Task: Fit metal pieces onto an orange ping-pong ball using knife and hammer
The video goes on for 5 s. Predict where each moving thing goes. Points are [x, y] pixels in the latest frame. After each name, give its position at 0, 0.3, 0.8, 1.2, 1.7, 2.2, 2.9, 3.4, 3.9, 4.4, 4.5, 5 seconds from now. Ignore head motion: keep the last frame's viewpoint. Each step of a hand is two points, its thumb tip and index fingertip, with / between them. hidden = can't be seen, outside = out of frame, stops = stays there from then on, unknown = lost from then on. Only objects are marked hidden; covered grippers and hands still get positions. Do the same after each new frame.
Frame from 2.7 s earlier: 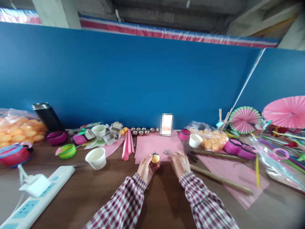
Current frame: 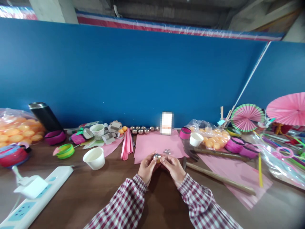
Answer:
left hand: [158, 158]/[157, 152] [157, 158]/[157, 152] [157, 158]/[157, 151] [157, 159]/[157, 151] [158, 160]/[158, 151] [159, 160]/[158, 152] [158, 159]/[159, 154] [159, 159]/[161, 155] [159, 159]/[160, 156] stops
right hand: [162, 159]/[160, 162] [162, 159]/[160, 162] [162, 159]/[159, 161] [162, 160]/[160, 161] [162, 160]/[163, 157] [162, 161]/[162, 158] [163, 158]/[162, 155] [163, 159]/[161, 156] [164, 159]/[162, 157] [158, 166]/[159, 157] [158, 166]/[159, 158] [159, 162]/[160, 155]

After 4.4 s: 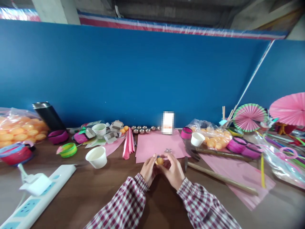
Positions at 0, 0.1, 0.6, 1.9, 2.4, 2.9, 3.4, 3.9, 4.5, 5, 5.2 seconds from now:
small hammer with light wooden handle: [218, 176] [218, 176] [218, 176] [186, 171] [184, 169] [179, 168] [175, 169] [177, 168] [179, 168] [179, 168] [177, 169]
left hand: [156, 155]/[162, 158] [157, 156]/[163, 158] [156, 155]/[161, 157] [161, 161]/[159, 153] [161, 161]/[160, 154] [161, 162]/[159, 153] stops
right hand: [159, 165]/[161, 156] [159, 165]/[160, 157] [161, 162]/[162, 154] [188, 173]/[179, 160] [185, 172]/[177, 156] [183, 170]/[176, 155] [180, 170]/[171, 155] unknown

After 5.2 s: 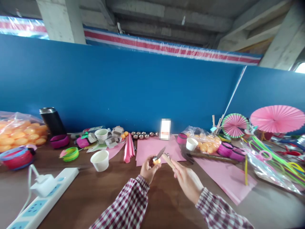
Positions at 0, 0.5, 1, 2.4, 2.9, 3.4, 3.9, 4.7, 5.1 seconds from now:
small hammer with light wooden handle: [175, 167] [183, 166] [201, 174] [210, 178] stops
right hand: [178, 167]/[173, 157] [185, 168]/[181, 158] [200, 174]/[196, 171] [165, 156]/[164, 158] [163, 157]/[162, 160] [161, 158]/[162, 160] stops

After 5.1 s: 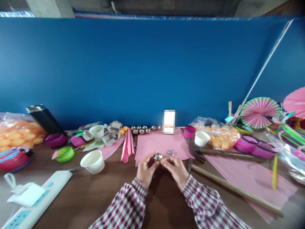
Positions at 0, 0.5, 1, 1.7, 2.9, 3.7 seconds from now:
right hand: [162, 161]/[162, 163] [163, 161]/[165, 158] [162, 161]/[164, 158] [161, 162]/[161, 154] [162, 164]/[161, 154] [162, 163]/[162, 150]

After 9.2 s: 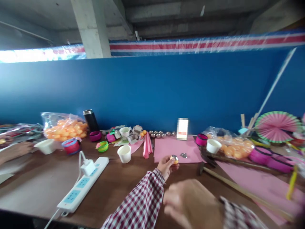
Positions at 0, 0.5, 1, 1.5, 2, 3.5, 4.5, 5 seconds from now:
orange ping-pong ball with metal tacks: [174, 160] [176, 158] [176, 158] [176, 158] [176, 158] [176, 157] [168, 152] [166, 152]
small hammer with light wooden handle: [238, 189] [238, 189] [238, 189] [238, 189] [238, 189] [221, 173] [195, 157] [197, 164]
left hand: [176, 157]/[176, 158] [176, 157]/[176, 157] [176, 157]/[176, 156] [176, 158]/[176, 156] [176, 158]/[176, 156] [176, 158]/[175, 156] [172, 154]/[168, 149] [171, 154]/[167, 148]

